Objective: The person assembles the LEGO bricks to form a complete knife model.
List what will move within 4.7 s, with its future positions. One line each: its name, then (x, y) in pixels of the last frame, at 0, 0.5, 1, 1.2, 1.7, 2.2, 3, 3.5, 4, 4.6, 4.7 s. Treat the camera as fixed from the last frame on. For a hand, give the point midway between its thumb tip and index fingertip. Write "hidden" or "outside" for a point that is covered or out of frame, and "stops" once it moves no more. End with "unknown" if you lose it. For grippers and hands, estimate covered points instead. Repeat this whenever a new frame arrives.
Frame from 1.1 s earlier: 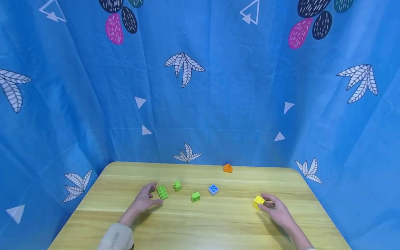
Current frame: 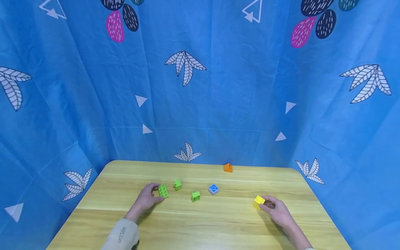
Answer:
yellow square brick: (259, 203) (255, 202) (232, 209) (222, 215) (208, 226) (208, 228) stops
right hand: (260, 200) (256, 199) (233, 207) (224, 213) (211, 224) (210, 227) (210, 226) (211, 225) (213, 224) (230, 215) (233, 212)

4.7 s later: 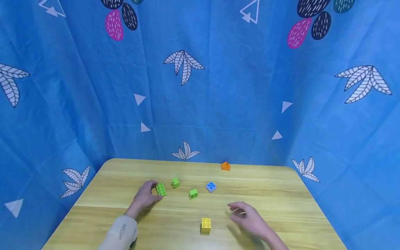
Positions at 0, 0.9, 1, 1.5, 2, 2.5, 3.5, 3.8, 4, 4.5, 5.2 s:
long green flat brick: (161, 190) (175, 198) (177, 200) (190, 211) (198, 215) (201, 215) (204, 219) stops
left hand: (162, 189) (176, 198) (179, 200) (192, 211) (200, 214) (203, 215) (203, 214) (203, 217) (202, 218) (204, 218) (206, 221)
right hand: (230, 210) (225, 215) (220, 217) (211, 219) (207, 214) (206, 213) (209, 215) stops

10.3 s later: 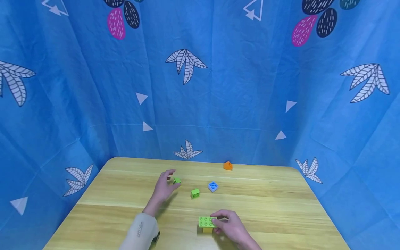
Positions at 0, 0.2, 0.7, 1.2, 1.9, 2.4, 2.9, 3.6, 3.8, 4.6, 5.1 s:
green square brick: (177, 181) (177, 181) (178, 181) (180, 183) (196, 193) (203, 208) (205, 215) (206, 218) stops
left hand: (180, 176) (178, 177) (182, 180) (185, 182) (201, 193) (208, 207) (211, 214) (213, 218) stops

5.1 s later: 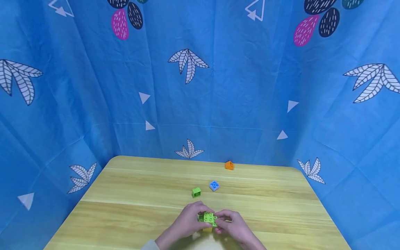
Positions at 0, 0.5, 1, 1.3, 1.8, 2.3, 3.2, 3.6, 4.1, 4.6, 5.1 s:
left hand: (214, 218) (215, 219) (214, 220) (214, 219) (214, 220) (214, 220) (197, 189) (198, 188) (200, 189) (201, 189) (204, 194)

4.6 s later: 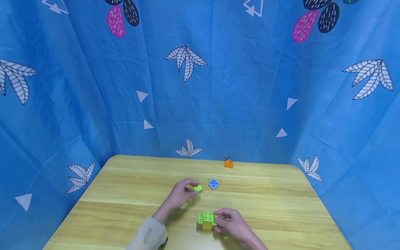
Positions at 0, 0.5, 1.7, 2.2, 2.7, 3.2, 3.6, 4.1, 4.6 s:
green square brick: (198, 189) (201, 194) (206, 210) (208, 211) stops
left hand: (200, 187) (203, 193) (209, 210) (210, 212) stops

